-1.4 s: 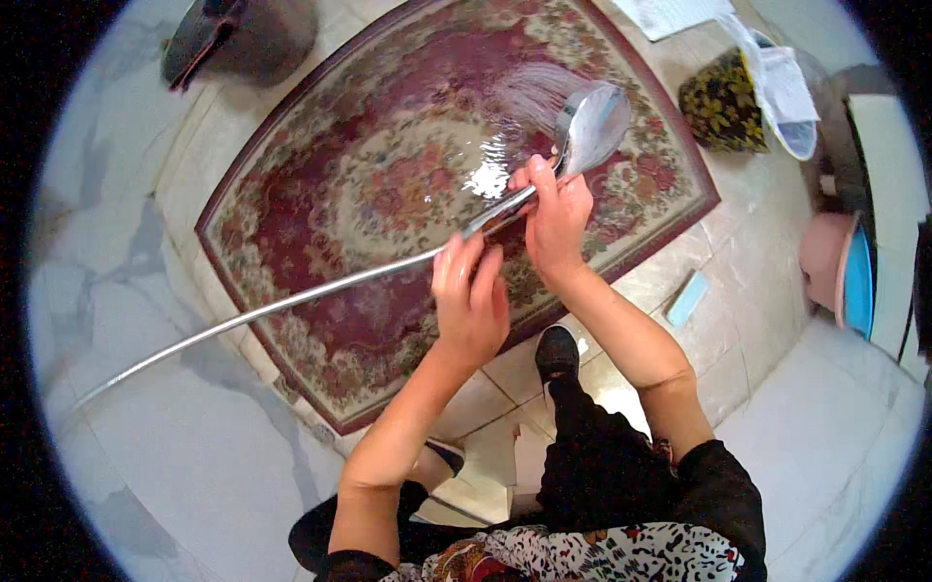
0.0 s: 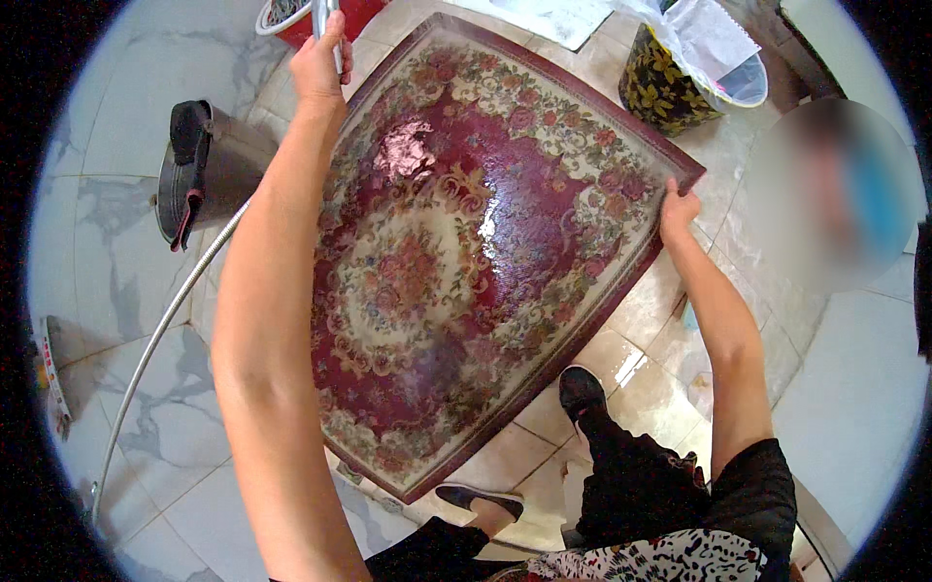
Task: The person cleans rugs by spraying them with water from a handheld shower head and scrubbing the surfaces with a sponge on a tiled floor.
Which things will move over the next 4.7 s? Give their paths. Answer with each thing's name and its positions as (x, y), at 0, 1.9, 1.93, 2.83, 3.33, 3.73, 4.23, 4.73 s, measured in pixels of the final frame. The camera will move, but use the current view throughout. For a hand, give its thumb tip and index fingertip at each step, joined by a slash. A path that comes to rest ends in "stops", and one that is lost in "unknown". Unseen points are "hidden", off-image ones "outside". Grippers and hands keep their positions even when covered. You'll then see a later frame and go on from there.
chrome handheld shower head: (328, 20) (505, 156) (494, 151) (371, 208) (487, 294) (426, 377) (350, 406) (413, 380)
red floral rug with grey backing: (451, 255) (447, 264) (451, 263) (433, 294) (417, 320) (413, 349) (392, 379) (381, 371)
left hand: (336, 12)/(341, 33) (472, 209)/(470, 235) (463, 207)/(462, 232) (372, 246)/(380, 264) (477, 334)/(474, 349) (424, 404)/(423, 409) (364, 426)/(374, 433) (424, 402)/(426, 407)
right hand: (663, 172)/(668, 178) (656, 161)/(638, 162) (656, 161)/(638, 162) (615, 176)/(609, 174) (592, 159)/(594, 161) (510, 153)/(524, 162) (463, 212)/(490, 212) (456, 176)/(486, 181)

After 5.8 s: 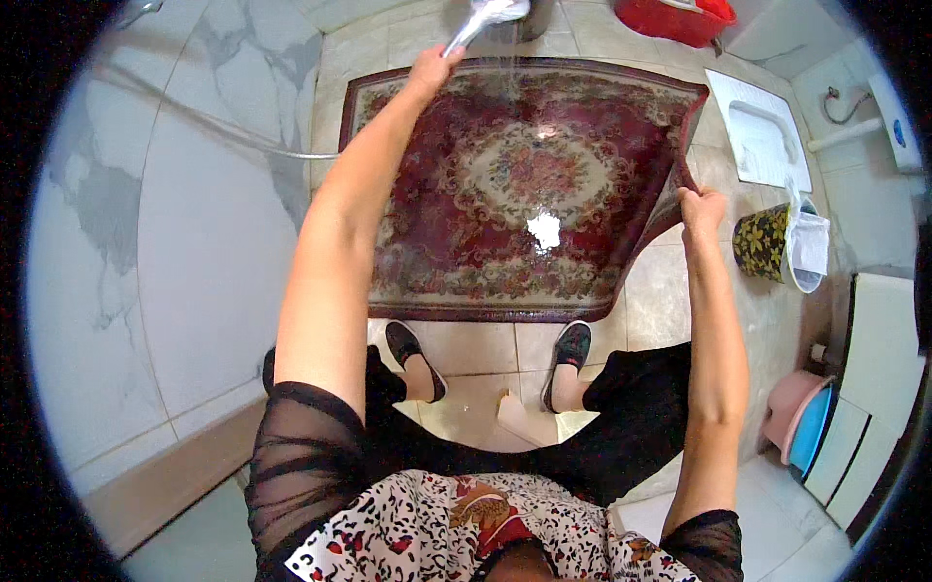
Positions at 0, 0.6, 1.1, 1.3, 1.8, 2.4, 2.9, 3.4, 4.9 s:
chrome handheld shower head: (482, 17) (435, 24) (354, 72) (327, 107) (325, 238) (304, 179) (323, 198) (396, 178) (525, 135)
red floral rug with grey backing: (524, 182) (528, 174) (513, 182) (508, 188) (501, 207) (462, 219) (470, 188) (436, 257) (406, 192)
left hand: (465, 44)/(453, 59) (433, 49)/(422, 57) (354, 97)/(350, 107) (331, 131)/(330, 144) (314, 248)/(304, 261) (305, 204)/(309, 216) (320, 226)/(319, 238) (383, 229)/(374, 206) (393, 147)/(385, 148)
right hand: (681, 186)/(681, 185) (677, 197)/(678, 195) (671, 190)/(674, 189) (670, 177)/(671, 174) (660, 153)/(668, 149) (489, 153)/(486, 142) (429, 272)/(433, 254) (376, 196)/(369, 215) (518, 194)/(524, 186)

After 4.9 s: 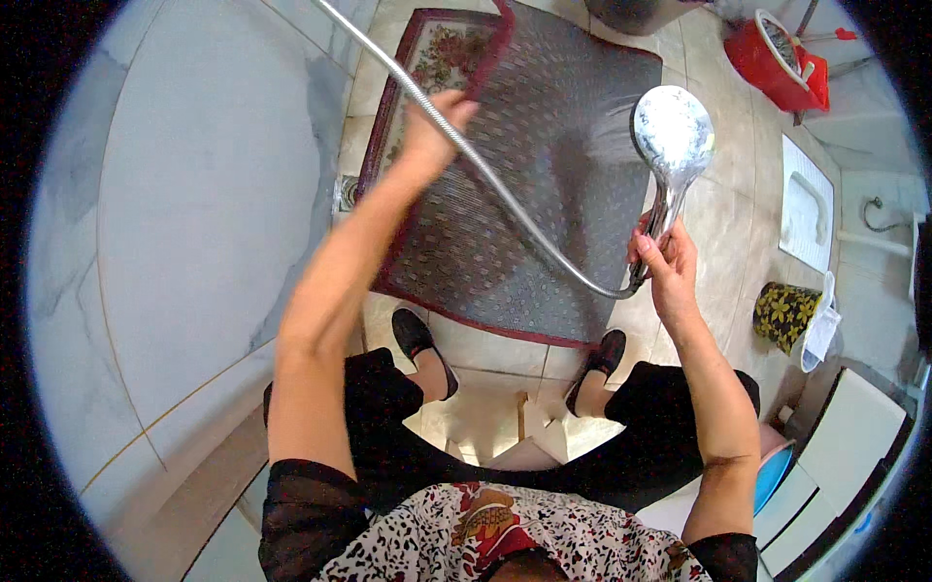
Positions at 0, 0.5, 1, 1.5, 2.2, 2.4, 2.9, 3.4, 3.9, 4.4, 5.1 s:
chrome handheld shower head: (670, 167) (629, 168) (670, 160) (599, 116) (665, 134) (677, 133) (661, 142) (581, 194) (490, 170) (550, 166) (451, 209)
red floral rug with grey backing: (513, 182) (485, 170) (511, 182) (454, 175) (522, 181) (527, 193) (557, 215) stops
light blue scrubbing sponge: hidden hidden hidden hidden hidden hidden hidden hidden hidden (684, 388) (742, 351)
left hand: (475, 102)/(459, 98) (362, 168)/(352, 168) (420, 182)/(408, 167) (537, 272)/(532, 241) (627, 266)/(620, 242) (637, 291)/(638, 272) (591, 303)/(603, 290) (557, 238)/(545, 229) (471, 236)/(441, 221) (511, 224)/(493, 225) (468, 222)/(442, 226)
right hand: (643, 232)/(644, 220) (608, 233)/(611, 225) (642, 220)/(638, 208) (575, 198)/(585, 192) (635, 206)/(644, 201) (645, 203)/(659, 206) (619, 184)/(621, 181) (554, 244)/(557, 235) (747, 340)/(751, 336) (664, 410)/(669, 423) (703, 422)/(717, 427)

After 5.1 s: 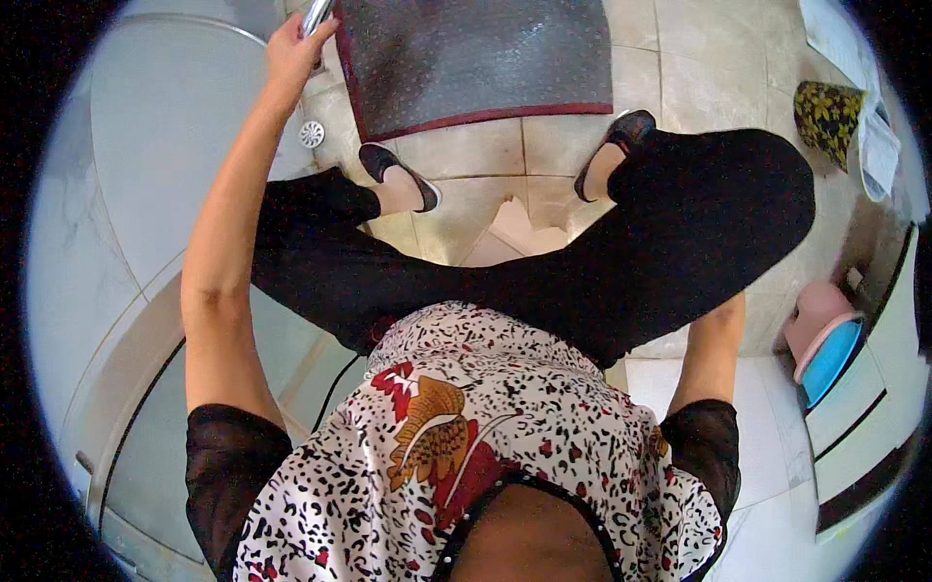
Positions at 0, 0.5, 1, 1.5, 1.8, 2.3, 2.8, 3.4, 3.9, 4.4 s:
chrome handheld shower head: (316, 15) outside outside outside outside outside outside outside outside hidden
light blue scrubbing sponge: (737, 144) (776, 107) outside (514, 34) outside outside outside outside (485, 1) (413, 54)
left hand: (332, 17)/(316, 32) outside outside (362, 8)/(345, 21) (361, 10)/(344, 24) (376, 6)/(357, 10) (371, 13)/(350, 6) (366, 8)/(347, 7) (360, 7)/(342, 10) outside
right hand: (711, 232)/(730, 243) (761, 115)/(775, 107) (612, 12)/outside (526, 73)/(508, 24) (491, 27)/outside outside outside outside (516, 23)/outside (431, 83)/(402, 54)

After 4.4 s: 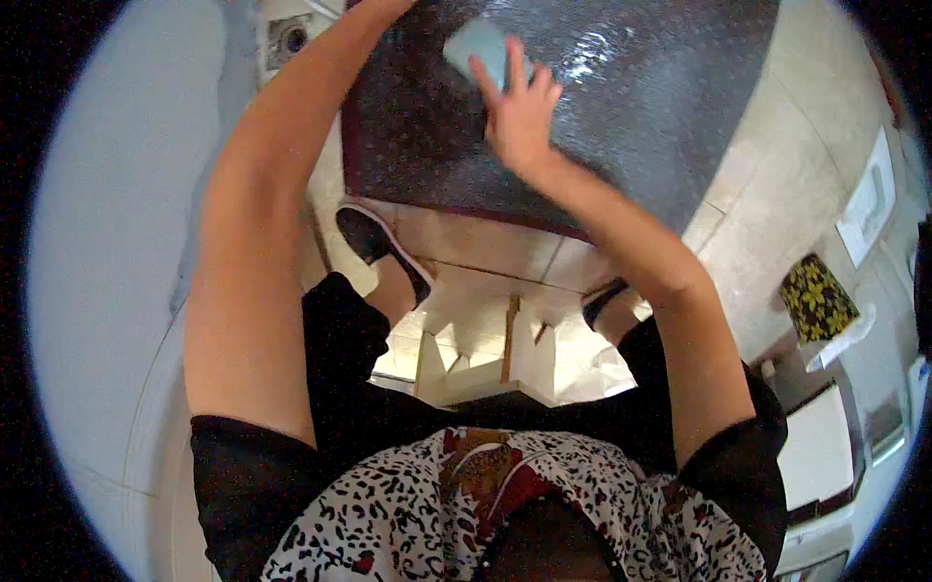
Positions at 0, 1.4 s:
light blue scrubbing sponge: (481, 54) (667, 82)
right hand: (500, 100)/(473, 59) (665, 124)/(665, 86)

